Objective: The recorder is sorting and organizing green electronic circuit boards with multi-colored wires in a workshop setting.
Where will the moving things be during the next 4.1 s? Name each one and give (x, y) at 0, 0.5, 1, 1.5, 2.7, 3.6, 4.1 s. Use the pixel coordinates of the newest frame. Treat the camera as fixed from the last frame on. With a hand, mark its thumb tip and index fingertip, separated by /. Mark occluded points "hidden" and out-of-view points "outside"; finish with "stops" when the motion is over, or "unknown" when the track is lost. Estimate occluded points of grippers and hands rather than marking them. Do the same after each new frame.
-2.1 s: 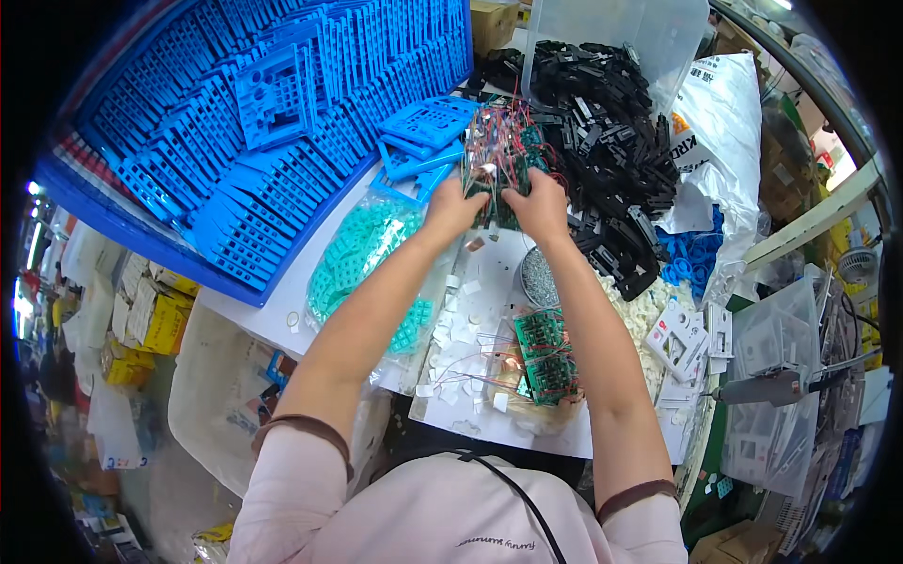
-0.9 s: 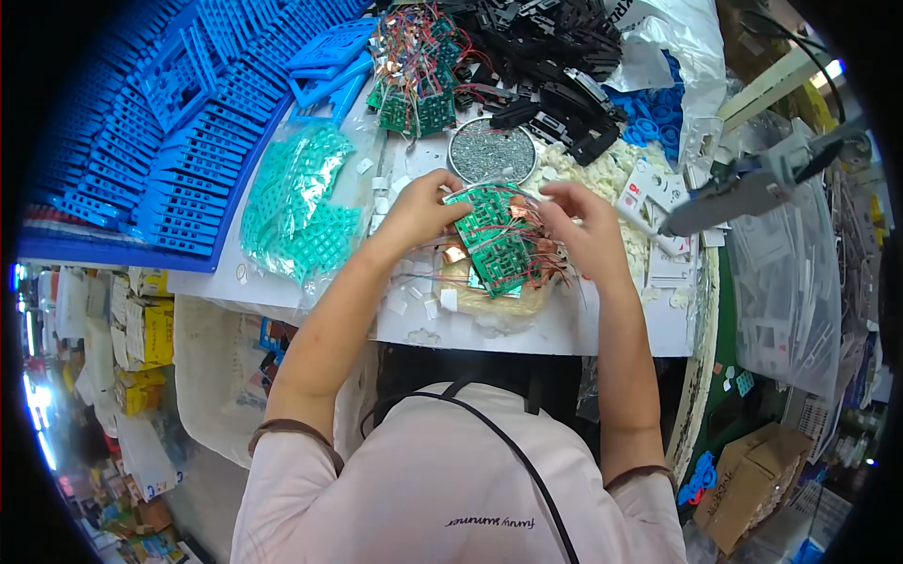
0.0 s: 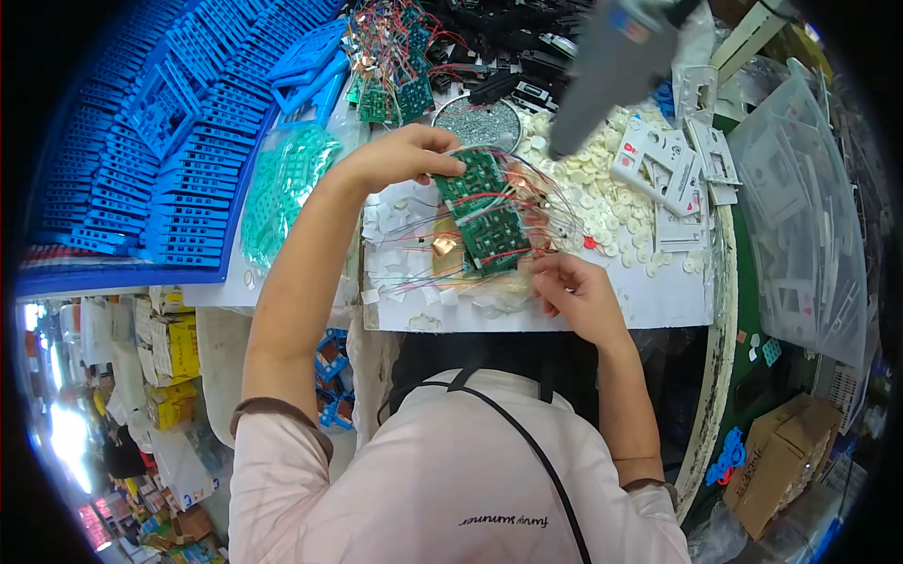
small bunch of green wired circuit boards: (483, 211) (436, 199) (388, 216) (398, 160) (414, 218) (407, 106) (408, 101)
left hand: (460, 170)/(453, 171) (388, 172)/(395, 169) (321, 213)/(339, 187) (338, 249)/(338, 197) (384, 228)/(372, 195) (384, 114)/(350, 97) (385, 108)/(372, 96)
right hand: (537, 281)/(534, 274) (503, 243)/(513, 228) (480, 219)/(484, 196) (431, 211)/(432, 192) (441, 206)/(445, 175) (423, 95)/(451, 62) (426, 92)/(442, 72)

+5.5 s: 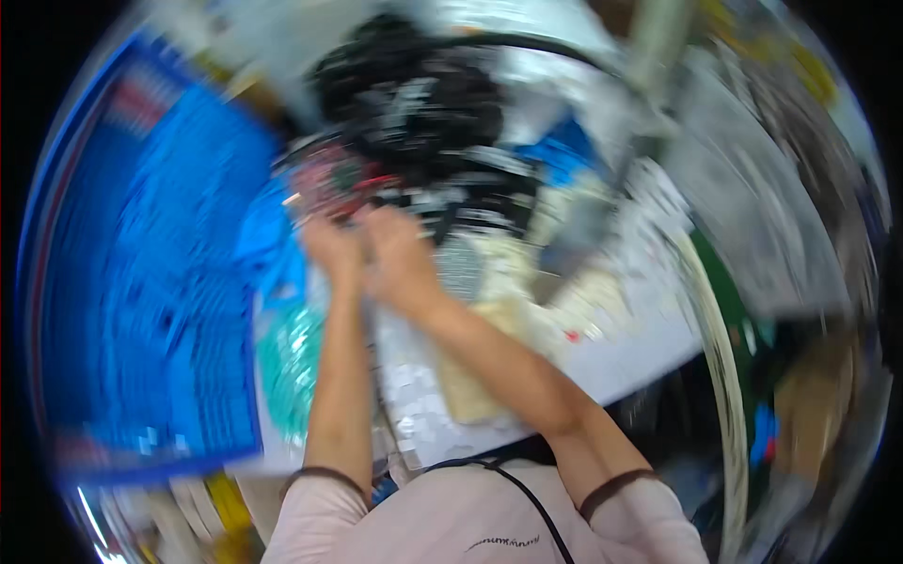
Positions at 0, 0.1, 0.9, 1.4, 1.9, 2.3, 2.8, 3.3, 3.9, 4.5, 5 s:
left hand: (368, 212)/(346, 201) (357, 192)/(330, 187) (716, 525)/(737, 534) (709, 517)/(736, 529) (710, 515)/(737, 527) (708, 515)/(736, 528) (710, 511)/(737, 526) (709, 511)/(736, 528) (710, 509)/(736, 527) (711, 504)/(739, 519) (709, 504)/(738, 519)
right hand: (387, 243)/(397, 206) (425, 345)/(423, 304) (514, 524)/(512, 524) (548, 513)/(540, 512) (578, 505)/(577, 501) (559, 509)/(560, 512) (534, 521)/(535, 520) (531, 525)/(532, 527) (502, 526)/(501, 526) (510, 519)/(510, 516) (502, 516)/(505, 513)

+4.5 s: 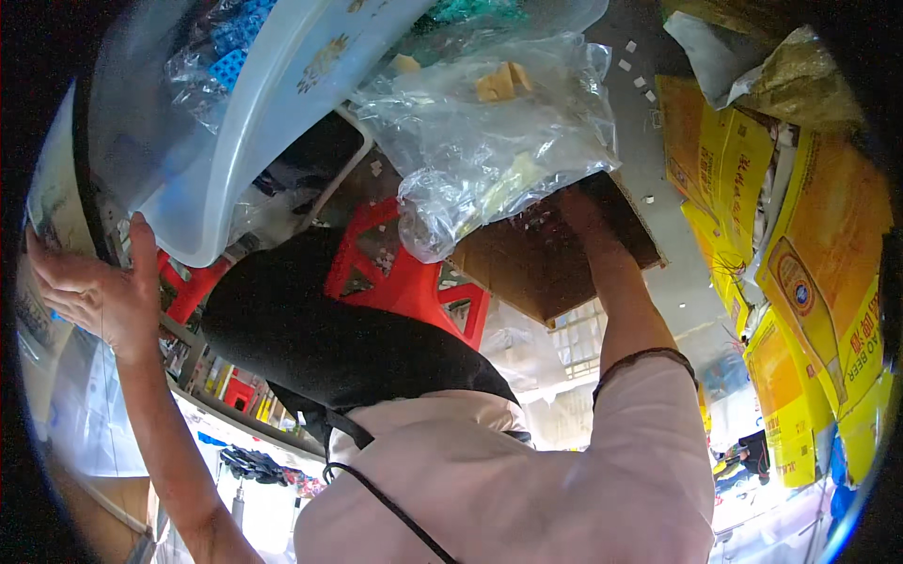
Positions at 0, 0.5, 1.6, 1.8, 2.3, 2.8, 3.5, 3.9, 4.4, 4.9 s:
bundle of green wired circuit boards: hidden hidden hidden (564, 234) (438, 337) (282, 496) (328, 469) (318, 468) (318, 477) hidden
right hand: (561, 202)/(561, 193) (557, 215)/(556, 201) (574, 227)/(568, 214) (580, 244)/(565, 232) (483, 386)/(433, 325) (298, 508)/(270, 491) (281, 374)/(276, 356) (355, 304)/(348, 288) (536, 206)/(540, 202) (561, 200)/(566, 186)

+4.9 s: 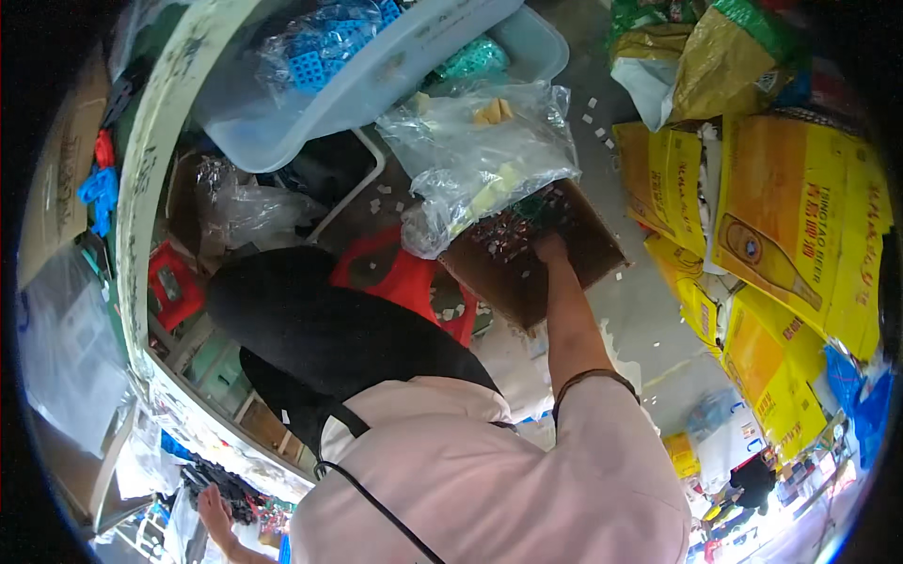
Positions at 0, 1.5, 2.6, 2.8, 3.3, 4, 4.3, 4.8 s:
left hand: (208, 484)/(216, 497) (214, 454)/(213, 453) (214, 436)/(211, 432) (211, 430)/(208, 424) (214, 428)/(211, 422) (220, 420)/(216, 414) stops
right hand: (535, 241)/(540, 229) (542, 233)/(558, 215) (537, 232)/(536, 234) (534, 231)/(537, 235) (527, 230)/(546, 232) (526, 236)/(531, 240) (527, 238)/(534, 237) (521, 234)/(529, 226)

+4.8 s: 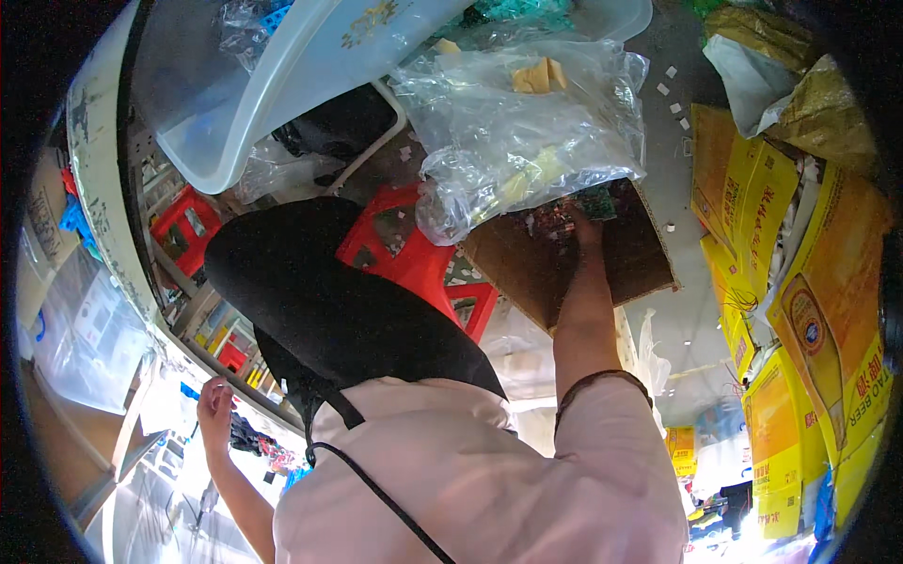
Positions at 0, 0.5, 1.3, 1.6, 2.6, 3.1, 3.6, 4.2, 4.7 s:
large bunch of green wired circuit boards: (581, 210) (578, 211) (579, 211) (577, 213) (594, 215) (598, 208) (618, 219) (641, 316) (235, 516)
left hand: (226, 389)/(224, 380) (229, 385)/(226, 377) (229, 379)/(228, 370) (229, 381)/(228, 372) (235, 365)/(236, 356) (249, 366)/(247, 356) (253, 376)/(246, 361) (278, 406)/(261, 389) (262, 430)/(193, 392)
right hand: (567, 206)/(578, 196) (562, 209)/(564, 199) (560, 209)/(569, 200) (561, 215)/(565, 202) (584, 216)/(594, 209) (591, 226)/(600, 228) (616, 230)/(625, 223) (654, 371)/(693, 336) outside

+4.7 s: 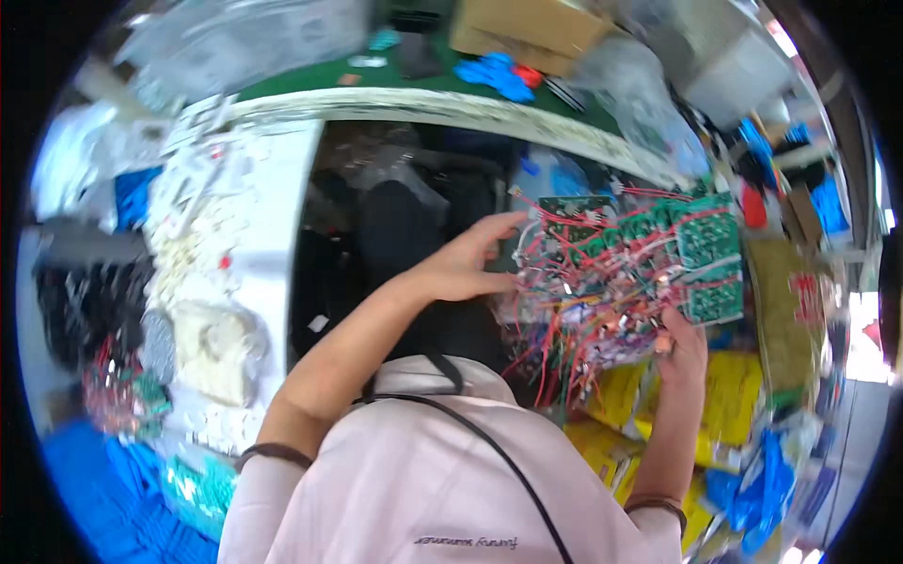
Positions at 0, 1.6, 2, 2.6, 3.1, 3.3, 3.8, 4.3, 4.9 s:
large bunch of green wired circuit boards: (628, 275) (182, 368) (177, 358) (142, 350) (127, 377) (127, 398) (146, 418) (140, 408) (158, 412)
left hand: (511, 283)/(521, 218) (187, 437)/(203, 410) (176, 447)/(184, 425) (210, 378)/(188, 379) (150, 391)/(150, 387) (148, 428)/(147, 412) (152, 453)/(149, 430) (139, 457)/(133, 428) (160, 441)/(175, 447)
right hand: (669, 312)/(672, 289) (182, 335)/(190, 348) (183, 319)/(190, 325) (149, 331)/(151, 350) (142, 376)/(144, 384) (150, 415)/(152, 413) (97, 342)/(116, 367) (128, 379)/(119, 379) (151, 408)/(136, 394)

